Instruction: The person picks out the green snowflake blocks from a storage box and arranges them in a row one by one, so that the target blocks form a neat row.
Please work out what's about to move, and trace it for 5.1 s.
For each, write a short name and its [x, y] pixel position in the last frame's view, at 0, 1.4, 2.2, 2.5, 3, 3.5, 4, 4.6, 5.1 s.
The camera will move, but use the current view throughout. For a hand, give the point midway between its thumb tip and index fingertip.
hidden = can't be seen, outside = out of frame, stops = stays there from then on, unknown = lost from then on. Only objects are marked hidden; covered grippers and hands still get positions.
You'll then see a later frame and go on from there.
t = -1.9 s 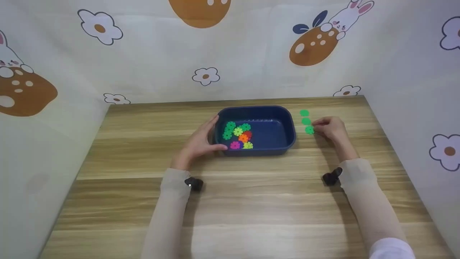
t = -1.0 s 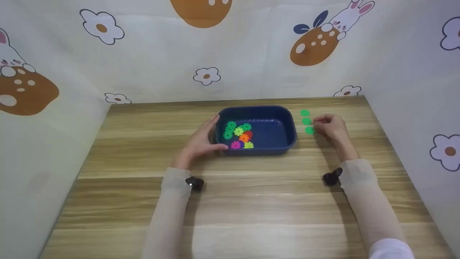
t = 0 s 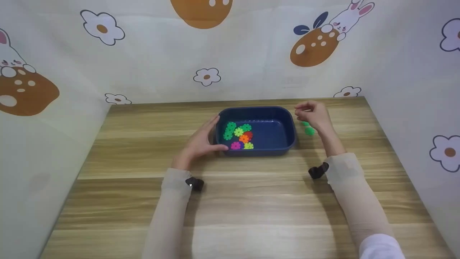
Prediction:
right hand: [292, 112] [240, 123] [225, 135] [223, 139] [220, 143] [220, 145] [225, 141] [228, 134] [234, 129]

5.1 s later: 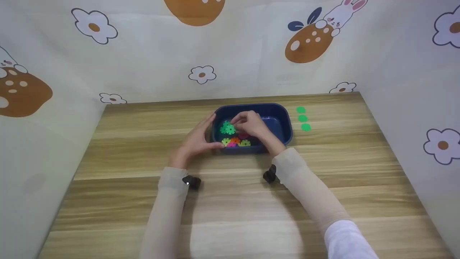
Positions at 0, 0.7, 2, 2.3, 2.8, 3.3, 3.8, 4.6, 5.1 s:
green snowflake block: [230, 129] [246, 119] [292, 115] [299, 118] [306, 124] [309, 129] [308, 133] [308, 136] [307, 137]
right hand: [231, 127] [247, 117] [294, 114] [301, 118] [309, 123] [310, 128] [309, 132] [309, 134] [310, 127]

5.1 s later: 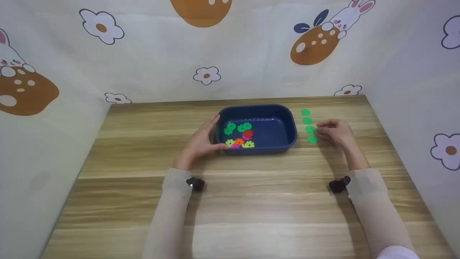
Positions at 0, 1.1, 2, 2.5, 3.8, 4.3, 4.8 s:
green snowflake block: [231, 126] [231, 126] [231, 126] [231, 126] [225, 136] [227, 135] [230, 130]
right hand: [315, 130] [281, 114] [240, 122] [232, 126] [222, 137] [225, 136] [227, 129]

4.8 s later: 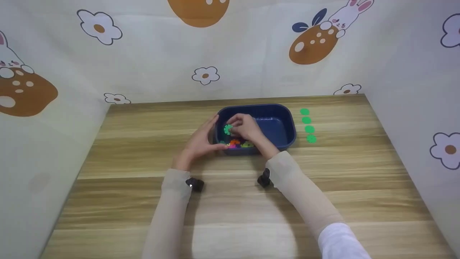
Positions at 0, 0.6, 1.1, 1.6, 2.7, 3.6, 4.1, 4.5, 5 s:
green snowflake block: [229, 129] [235, 124] [249, 119] [270, 120] [314, 135] [314, 147] stops
right hand: [226, 129] [234, 123] [248, 120] [270, 119] [314, 133] [315, 147] [316, 148] [315, 148] [308, 127]

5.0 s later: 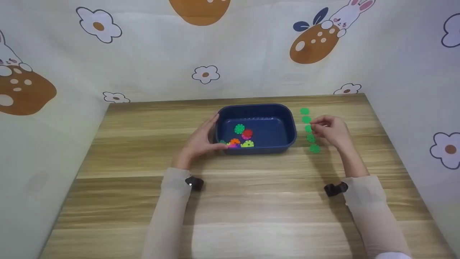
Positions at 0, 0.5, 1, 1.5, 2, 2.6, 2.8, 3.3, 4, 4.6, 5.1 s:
green snowflake block: [222, 142] [222, 142] [222, 142] [222, 142] [224, 142] [227, 142] [227, 140] [237, 132] [255, 129] [282, 133] [308, 143]
right hand: [309, 127] [265, 121] [231, 133] [222, 141] [223, 147] [226, 141] [228, 138] [236, 131] [255, 127] [283, 131] [308, 143]

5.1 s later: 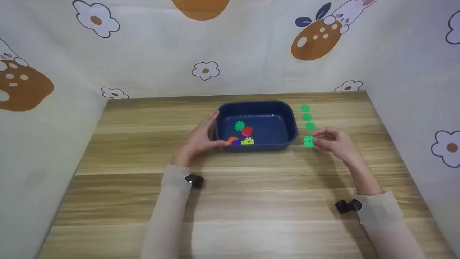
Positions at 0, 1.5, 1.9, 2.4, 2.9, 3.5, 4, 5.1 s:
green snowflake block: [309, 141] [318, 155] stops
right hand: [308, 141] [318, 155] [318, 156] [319, 155] [311, 134] [270, 118] [246, 118] [239, 125]

